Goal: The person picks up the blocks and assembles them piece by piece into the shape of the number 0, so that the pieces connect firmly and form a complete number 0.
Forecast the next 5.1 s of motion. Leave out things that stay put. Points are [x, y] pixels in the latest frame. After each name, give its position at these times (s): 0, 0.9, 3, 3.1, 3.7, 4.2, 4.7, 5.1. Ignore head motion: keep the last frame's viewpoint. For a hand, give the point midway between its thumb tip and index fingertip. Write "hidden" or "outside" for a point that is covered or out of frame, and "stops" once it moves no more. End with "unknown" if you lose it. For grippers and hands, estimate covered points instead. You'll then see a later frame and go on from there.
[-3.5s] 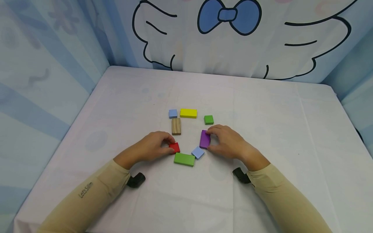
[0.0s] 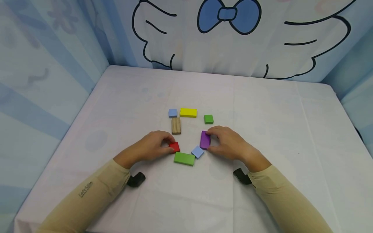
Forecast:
small green square block: [209, 119] [209, 119] [208, 120] [208, 120] [207, 121] [206, 123] stops
right hand: [209, 139] [213, 129] [213, 119] [213, 119] [211, 120] [210, 122] stops

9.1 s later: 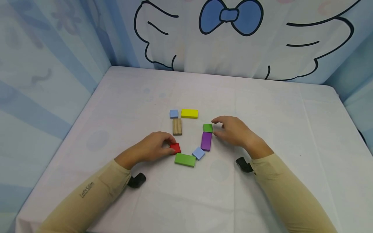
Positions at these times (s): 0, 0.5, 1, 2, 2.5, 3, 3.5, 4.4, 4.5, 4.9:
right hand: [214, 127] [214, 129] [211, 135] [204, 145] stops

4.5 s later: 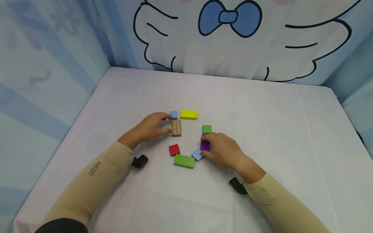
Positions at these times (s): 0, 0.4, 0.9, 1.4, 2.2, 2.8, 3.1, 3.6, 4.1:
natural wood rectangular block: [176, 127] [176, 128] [176, 128] [176, 129] [176, 132] [175, 134] stops
left hand: [174, 125] [176, 126] [176, 127] [176, 128] [175, 131] [174, 133] stops

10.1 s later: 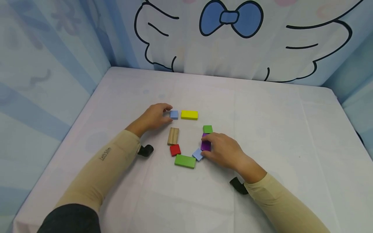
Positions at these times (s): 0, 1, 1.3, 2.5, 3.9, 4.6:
small light blue square block: [174, 115] [175, 119] [176, 120] [178, 122] stops
left hand: [174, 114] [175, 117] [176, 118] [178, 119] stops

